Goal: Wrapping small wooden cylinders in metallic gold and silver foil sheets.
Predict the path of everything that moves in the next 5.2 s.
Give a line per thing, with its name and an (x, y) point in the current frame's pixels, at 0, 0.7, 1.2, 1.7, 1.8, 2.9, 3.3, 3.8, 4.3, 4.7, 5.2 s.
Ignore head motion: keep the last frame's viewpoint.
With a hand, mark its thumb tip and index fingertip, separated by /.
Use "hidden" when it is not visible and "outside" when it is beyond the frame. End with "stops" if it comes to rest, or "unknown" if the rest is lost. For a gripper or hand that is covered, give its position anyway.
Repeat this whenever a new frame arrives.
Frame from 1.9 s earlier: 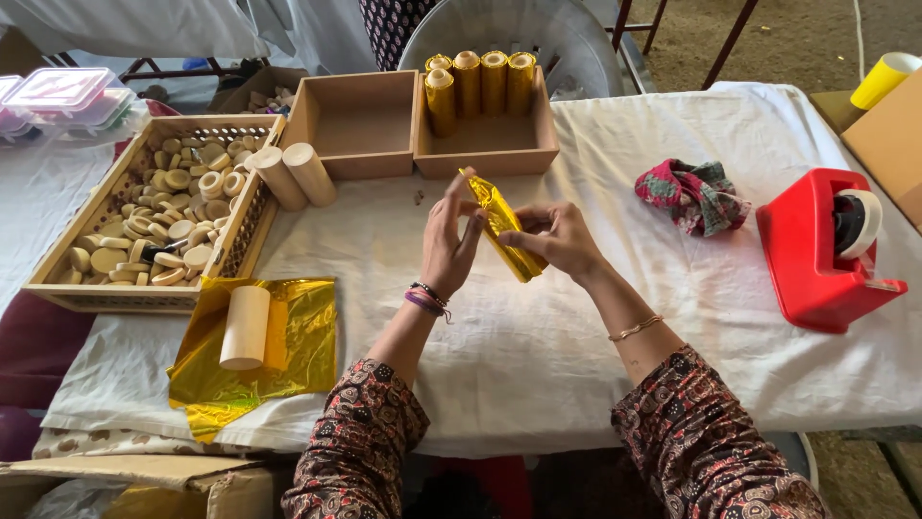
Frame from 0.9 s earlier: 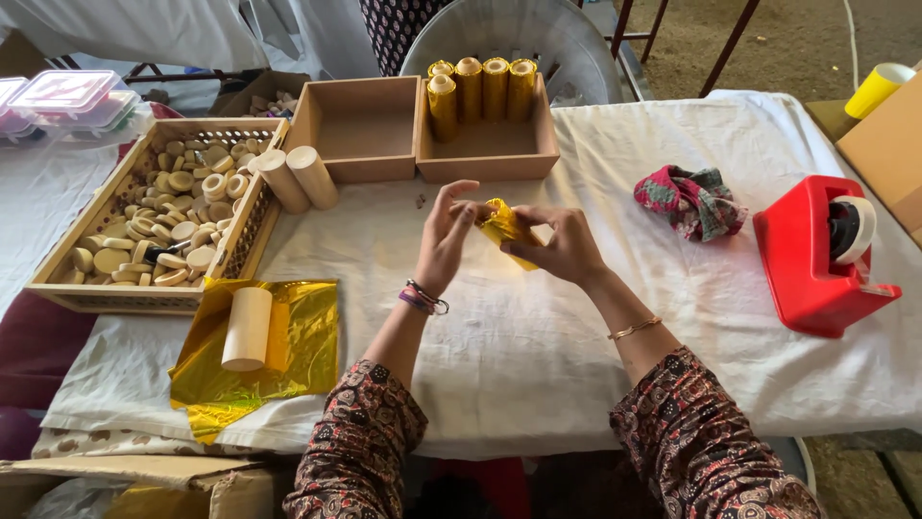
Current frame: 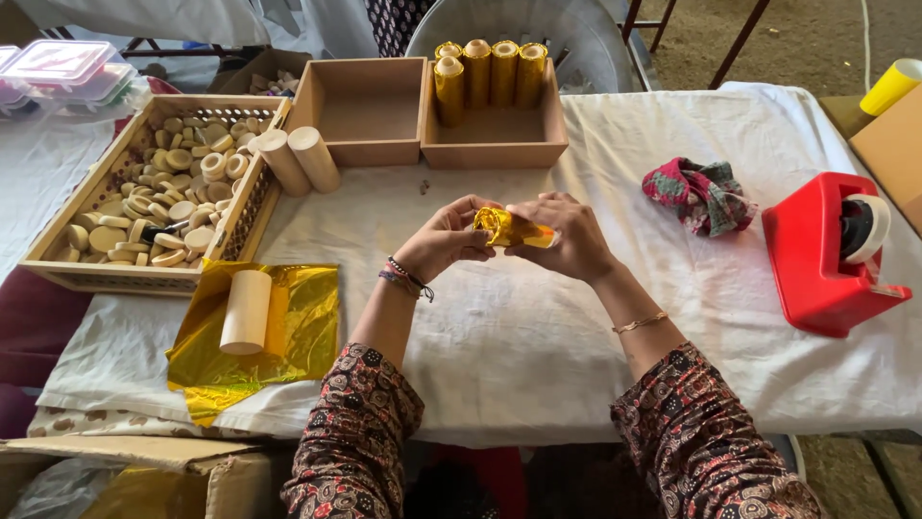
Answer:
gold foil-wrapped cylinder: (513, 229) (505, 235) (498, 238) (505, 216) (502, 217) (504, 209) (513, 213) (511, 217) (505, 214) (500, 221) (524, 194)
small round wooden cap: hidden hidden hidden hidden hidden hidden (490, 204) (489, 209) (501, 198) (517, 182) (538, 162)
left hand: (487, 232)/(498, 209) (488, 238)/(500, 217) (487, 237)/(495, 222) (244, 130)/(214, 104) (242, 138)/(209, 119) (315, 143)/(316, 123) (487, 201)/(482, 188) (493, 204)/(505, 195) (494, 194)/(505, 192) (500, 197)/(510, 196) (527, 230)/(518, 197)
right hand: (508, 253)/(509, 207) (511, 259)/(507, 217) (507, 264)/(503, 221) (506, 234)/(515, 198) (507, 237)/(515, 197) (500, 234)/(512, 189) (506, 237)/(516, 195) (508, 235)/(511, 194) (507, 233)/(516, 195) (503, 245)/(508, 203) (524, 210)/(530, 178)

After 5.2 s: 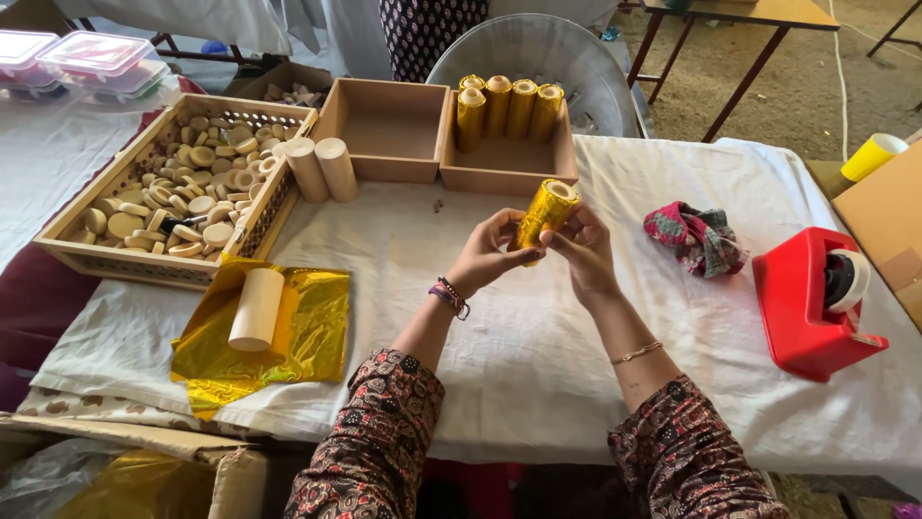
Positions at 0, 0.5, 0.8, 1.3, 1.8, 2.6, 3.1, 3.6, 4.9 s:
gold foil-wrapped cylinder: (543, 219) (529, 145) (508, 117) (503, 118) (501, 121) (494, 115) stops
small round wooden cap: (560, 190) (543, 118) (515, 95) (508, 102) (506, 103) (497, 92) stops
plain wooden cylinder: (256, 310) (256, 310) (256, 310) (256, 310) (256, 310) (256, 310) (256, 310) (246, 284) (232, 279)
left hand: (542, 254)/(534, 222) (513, 227)/(492, 193) (529, 239)/(510, 198) (521, 241)/(506, 196) (519, 246)/(510, 200) (584, 315)/(586, 273) (451, 277)/(444, 249) (273, 294)/(220, 281) (257, 278)/(200, 273)
right hand: (543, 234)/(550, 205) (515, 153)/(542, 137) (493, 124)/(528, 112) (488, 132)/(528, 116) (488, 149)/(521, 133) unknown

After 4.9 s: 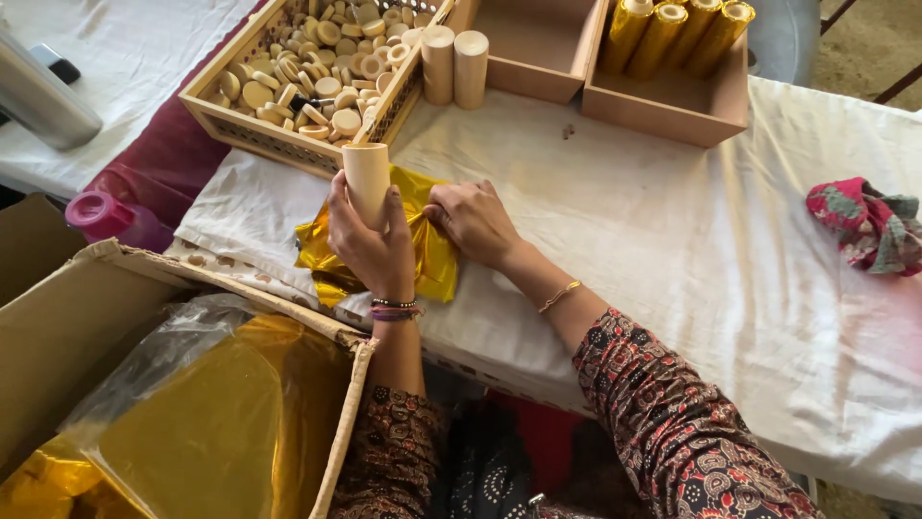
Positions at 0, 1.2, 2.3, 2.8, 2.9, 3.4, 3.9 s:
plain wooden cylinder: (367, 185) (402, 200) (390, 213) stops
gold and silver foil sheet: (403, 238) (546, 215) (658, 225) (675, 215) (670, 217) (680, 224) (671, 280)
gold and silver foil sheet: hidden (569, 232) (681, 258) (701, 229) (695, 233) (705, 237) (709, 289)
left hand: (395, 189)/(342, 172) (461, 206)/(423, 178) (652, 187)/(645, 192) (632, 192)/(624, 196) (635, 191)/(620, 197) (653, 188)/(621, 195) (660, 213)/(653, 215)
right hand: (424, 212)/(435, 209) (602, 175)/(587, 169) (715, 213)/(724, 183) (739, 202)/(742, 194) (741, 198)/(752, 181) (737, 210)/(764, 176) (696, 226)/(697, 219)

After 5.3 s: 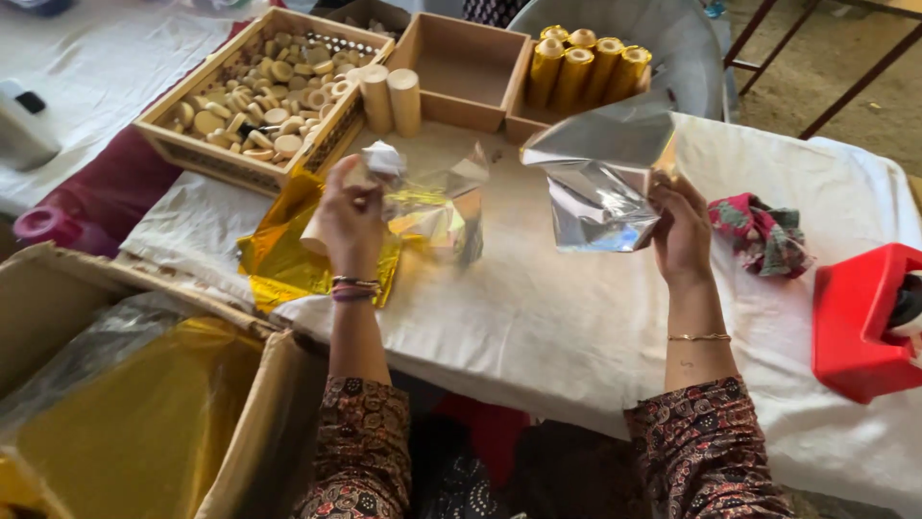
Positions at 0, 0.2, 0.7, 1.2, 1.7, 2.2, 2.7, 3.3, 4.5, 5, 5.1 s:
plain wooden cylinder: (318, 231) (314, 221) (302, 193) (335, 231) (276, 231) (304, 238) (272, 227) (324, 244) stops
gold and silver foil sheet: (602, 176) (544, 205) (444, 268) (471, 227) (512, 200) (531, 172) (559, 178) (566, 210) (545, 190) (554, 190) (570, 200)
gold and silver foil sheet: (429, 209) (349, 183) (311, 203) (320, 238) stops
left hand: (379, 189)/(355, 159) (320, 207)/(314, 211) (325, 220)/(277, 185) (339, 274)/(331, 218) (309, 266)/(266, 216) (322, 250)/(267, 224) (304, 241)/(238, 209) (538, 222)/(514, 156) (501, 196)/(499, 165) (518, 215)/(519, 169) (529, 225)/(536, 171)
right hand: (662, 192)/(662, 188) (579, 212)/(568, 210) (464, 247)/(459, 256) (489, 227)/(480, 229) (537, 190)/(526, 199) (549, 188)/(537, 194) (546, 188)/(534, 192) (534, 258)/(514, 245) (596, 223)/(616, 188) (583, 237)/(627, 182) (590, 232)/(637, 177)

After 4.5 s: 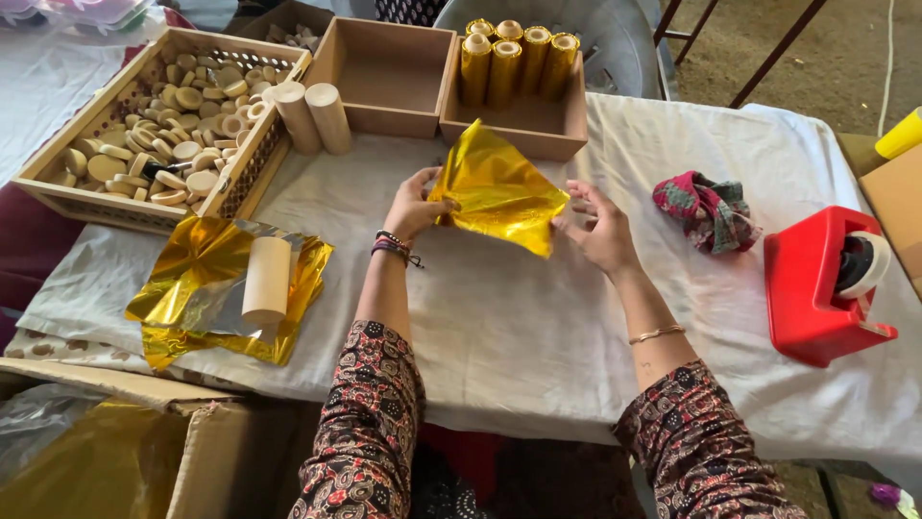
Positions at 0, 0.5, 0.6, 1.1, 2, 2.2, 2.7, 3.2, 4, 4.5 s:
gold and silver foil sheet: (497, 190) (506, 190) (523, 200) (516, 190) (513, 230) (518, 208) (539, 203) (505, 227) (498, 238) (525, 246)
left hand: (453, 202)/(447, 169) (473, 220)/(468, 172) (486, 230)/(486, 172) (461, 181)/(452, 147) (473, 208)/(475, 187) (479, 206)/(488, 172) (475, 195)/(462, 154) (463, 171)/(442, 159) (457, 212)/(453, 150) (554, 280)/(545, 232)
right hand: (552, 220)/(568, 181) (541, 237)/(577, 177) (548, 231)/(587, 170) (563, 240)/(563, 244) (562, 244)/(548, 240) (563, 225)/(580, 183) (598, 197)/(603, 193) (507, 286)/(502, 280) (504, 277)/(520, 253) (531, 249)/(523, 228)

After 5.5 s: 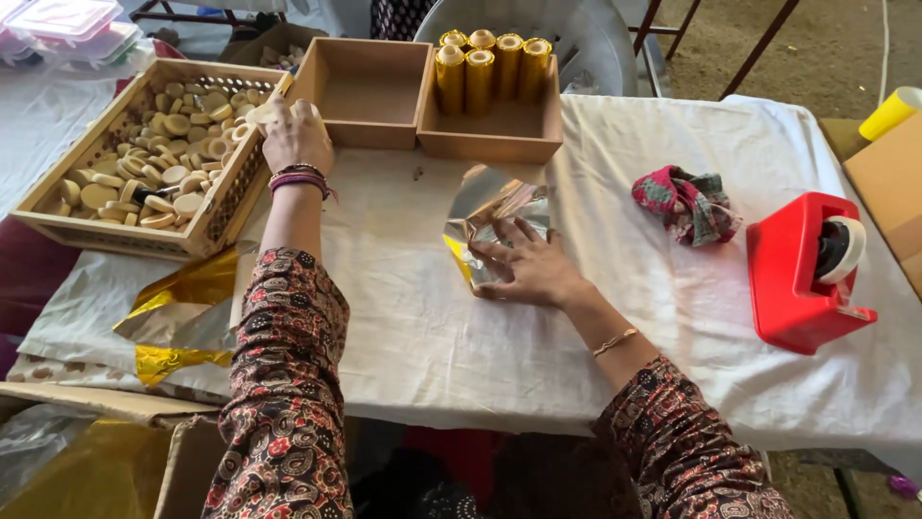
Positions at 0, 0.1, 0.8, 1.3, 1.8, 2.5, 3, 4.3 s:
plain wooden cylinder: (310, 133) (308, 130) (509, 231) (471, 234) (464, 241) (472, 228) (478, 229) (470, 236)
gold and silver foil sheet: (498, 225) (499, 217) (496, 234) (497, 244) (494, 224) (502, 212) (506, 212) (491, 221)
left hand: (313, 135)/(301, 110) (327, 138)/(301, 112) (481, 233)/(484, 202) (461, 249)/(464, 213) (466, 244)/(485, 218) (463, 244)/(474, 211) (466, 238)/(466, 223) (463, 226)/(462, 207)
right hand: (478, 295)/(473, 245) (476, 288)/(475, 244) (471, 286)/(483, 222) (502, 242)/(509, 199) (496, 289)/(493, 285) (502, 264)/(498, 206) (553, 203)/(555, 181) (503, 236)/(502, 214)

